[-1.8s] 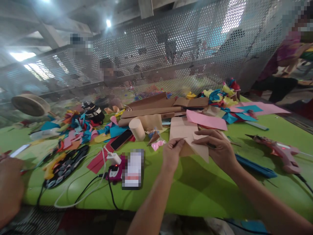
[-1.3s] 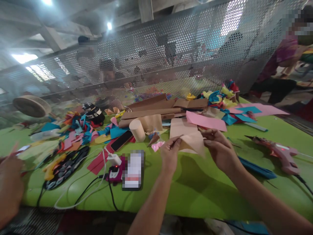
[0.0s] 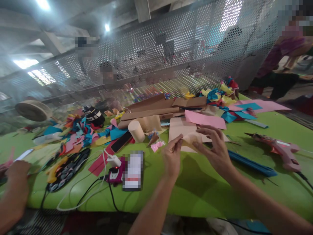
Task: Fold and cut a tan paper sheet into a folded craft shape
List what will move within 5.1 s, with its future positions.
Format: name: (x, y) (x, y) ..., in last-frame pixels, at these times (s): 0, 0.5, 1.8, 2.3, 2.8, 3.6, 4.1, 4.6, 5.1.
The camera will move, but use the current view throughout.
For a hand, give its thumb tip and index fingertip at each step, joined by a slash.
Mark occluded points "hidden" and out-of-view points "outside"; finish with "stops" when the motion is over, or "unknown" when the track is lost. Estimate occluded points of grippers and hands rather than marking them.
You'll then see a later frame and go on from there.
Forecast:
small folded tan paper sheet: (190, 141) (188, 143) (190, 148) (186, 149) (180, 147) (184, 147) (185, 146) (191, 155) (180, 143)
left hand: (181, 140)/(183, 136) (183, 140)/(185, 136) (186, 143)/(192, 141) (181, 141)/(183, 142) (174, 136)/(174, 140) (175, 139)/(176, 141) (172, 138)/(174, 140) (181, 142)/(182, 143) (168, 135)/(170, 140)
right hand: (193, 142)/(196, 133) (191, 142)/(187, 138) (191, 143)/(188, 144) (191, 143)/(192, 143) (192, 145)/(191, 137) (187, 147)/(186, 143) (193, 140)/(193, 142) (185, 144)/(187, 146) (190, 141)/(190, 138)

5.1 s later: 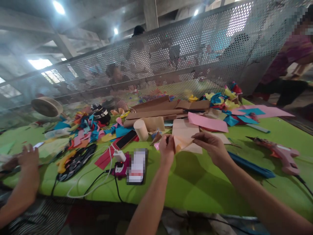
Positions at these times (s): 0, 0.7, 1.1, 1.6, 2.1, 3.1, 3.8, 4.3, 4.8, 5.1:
small folded tan paper sheet: (182, 142) (184, 139) (186, 136) (196, 147) (192, 144) (188, 141) stops
left hand: (172, 134)/(173, 139) (172, 132)/(174, 135) (176, 128)/(178, 131) (188, 136)/(189, 139) (185, 134)/(185, 138) (180, 132)/(180, 136) (184, 134)/(182, 138) stops
right hand: (192, 140)/(192, 138) (197, 131)/(192, 130) (192, 131)/(194, 137) (192, 136)/(193, 142) (193, 138)/(201, 143) (195, 138)/(199, 143) (194, 138)/(198, 143) (195, 136)/(198, 143) (193, 139)/(196, 144) (192, 139)/(195, 144)

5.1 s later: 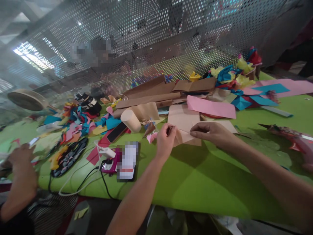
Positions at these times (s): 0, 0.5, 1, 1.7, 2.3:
small folded tan paper sheet: (183, 136) (183, 144) (182, 143) stops
left hand: (176, 126)/(175, 131) (185, 136)/(183, 136) (185, 133)/(182, 136) (187, 133)/(186, 126) (184, 132)/(181, 131)
right hand: (187, 134)/(192, 137) (188, 135)/(194, 139) (194, 126)/(195, 133) (192, 126)/(193, 131) (190, 129)/(194, 132)

